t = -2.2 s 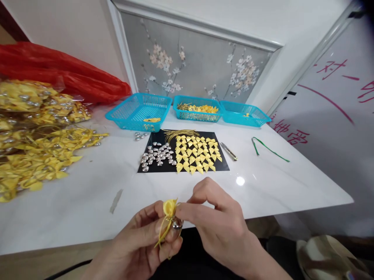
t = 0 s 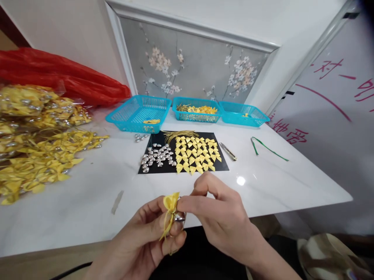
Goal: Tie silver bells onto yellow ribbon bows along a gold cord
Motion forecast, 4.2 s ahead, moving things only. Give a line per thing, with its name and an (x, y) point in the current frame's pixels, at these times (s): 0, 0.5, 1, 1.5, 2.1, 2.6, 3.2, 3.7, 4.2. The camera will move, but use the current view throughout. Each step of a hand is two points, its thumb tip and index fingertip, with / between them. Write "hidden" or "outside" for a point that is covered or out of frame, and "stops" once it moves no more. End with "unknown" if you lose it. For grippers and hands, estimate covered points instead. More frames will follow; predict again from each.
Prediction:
yellow ribbon bow with silver bell and gold cord: (172, 209) (173, 208) (174, 204) (173, 207) (175, 207) (175, 206) (176, 207) (171, 200) (168, 192)
left hand: (178, 217)/(173, 207) (173, 213)/(167, 204) (178, 208)/(169, 206) (176, 210)/(166, 209) (178, 209)/(166, 212) (179, 210)/(167, 211) (180, 210)/(172, 210) (173, 205)/(161, 208) (167, 194)/(159, 198)
right hand: (193, 198)/(173, 210) (190, 198)/(176, 209) (188, 200)/(179, 209) (191, 198)/(175, 207) (192, 197)/(178, 204) (193, 194)/(176, 208) (190, 197)/(176, 209) (192, 193)/(187, 176) (183, 202)/(178, 184)

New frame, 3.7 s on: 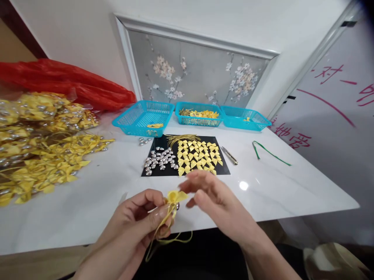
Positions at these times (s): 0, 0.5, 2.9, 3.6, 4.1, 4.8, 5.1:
yellow ribbon bow with silver bell and gold cord: (174, 201) (171, 194) (182, 206) (186, 203) (182, 205) (186, 200) (185, 199)
left hand: (175, 206)/(165, 209) (170, 196)/(163, 199) (178, 205)/(177, 207) (178, 203)/(183, 203) (179, 204)/(185, 206) (178, 202)/(181, 200) (178, 198)/(181, 201)
right hand: (194, 195)/(189, 178) (185, 204)/(181, 186) unknown

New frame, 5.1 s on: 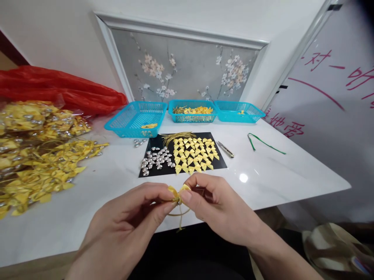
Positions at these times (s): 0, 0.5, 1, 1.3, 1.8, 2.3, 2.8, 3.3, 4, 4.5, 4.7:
yellow ribbon bow with silver bell and gold cord: (178, 197) (178, 195) (177, 192) (175, 191) (175, 191) (173, 194) stops
left hand: (171, 196)/(175, 199) (174, 197)/(174, 199) (174, 193)/(170, 193) (172, 192)/(169, 191) (172, 193)/(171, 192) (170, 189)/(171, 191) (171, 189)/(170, 191) (173, 193)/(168, 189) stops
right hand: (173, 200)/(186, 204) (176, 192)/(186, 201) (203, 199)/(192, 205) (194, 197)/(178, 205) (197, 192)/(179, 195) (193, 193)/(177, 195) (195, 193)/(177, 194) (194, 192)/(176, 195) (193, 194)/(176, 195) (194, 195)/(178, 197) (193, 195)/(179, 201)

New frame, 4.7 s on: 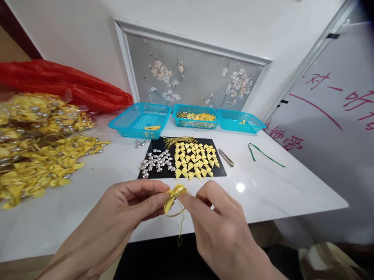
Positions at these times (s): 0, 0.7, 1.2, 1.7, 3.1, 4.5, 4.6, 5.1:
yellow ribbon bow with silver bell and gold cord: (175, 196) (176, 195) (178, 195) (178, 196) (177, 197) (177, 200) (177, 201) (178, 205)
left hand: (173, 195)/(169, 192) (175, 194)/(173, 189) (175, 194)/(173, 190) (178, 193)/(173, 192) (178, 198)/(173, 191) (184, 203)/(176, 195) (183, 205)/(177, 196) (181, 207)/(176, 198)

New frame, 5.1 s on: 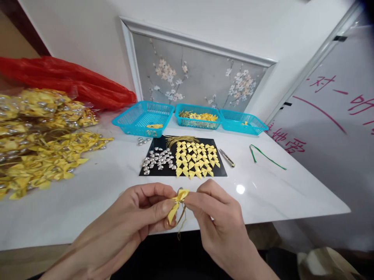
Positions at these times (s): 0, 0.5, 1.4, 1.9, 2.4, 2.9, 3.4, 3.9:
yellow ribbon bow with silver bell and gold cord: (178, 201) (179, 203) (174, 201) (154, 182) (169, 198) (179, 200) (176, 193) (178, 194)
left hand: (181, 203)/(176, 194) (178, 202)/(176, 199) (186, 199)/(182, 193) (156, 182)/(152, 180) (170, 194)/(166, 193) (173, 198)/(176, 198) (171, 196)/(167, 178) (172, 197)/(171, 180)
right hand: (195, 200)/(177, 203) (198, 198)/(179, 205) (187, 198)/(172, 202) unknown

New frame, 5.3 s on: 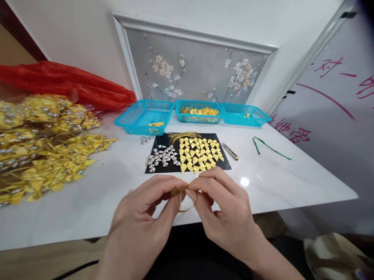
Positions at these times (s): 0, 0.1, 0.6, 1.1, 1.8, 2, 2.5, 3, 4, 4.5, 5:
yellow ribbon bow with silver bell and gold cord: (183, 194) (183, 194) (187, 190) (184, 186) (174, 180) (175, 182) (179, 179) (181, 178) (177, 181) (142, 162) (140, 157)
left hand: (182, 191)/(190, 192) (182, 190)/(191, 192) (182, 191)/(186, 187) (177, 186)/(178, 183) (171, 185)/(172, 181) (171, 185)/(170, 181) (176, 181)/(175, 178) (175, 185)/(181, 186) (177, 185)/(178, 184) (142, 169)/(139, 170) (137, 165)/(131, 164)
right hand: (195, 189)/(186, 198) (196, 189)/(187, 199) (193, 192)/(192, 188) (182, 215)/(175, 211) (180, 206)/(180, 221) (198, 197)/(194, 212) (202, 186)/(202, 200) (189, 201)/(180, 208) (197, 180)/(187, 188) (292, 181)/(295, 187) (324, 181)/(329, 185)

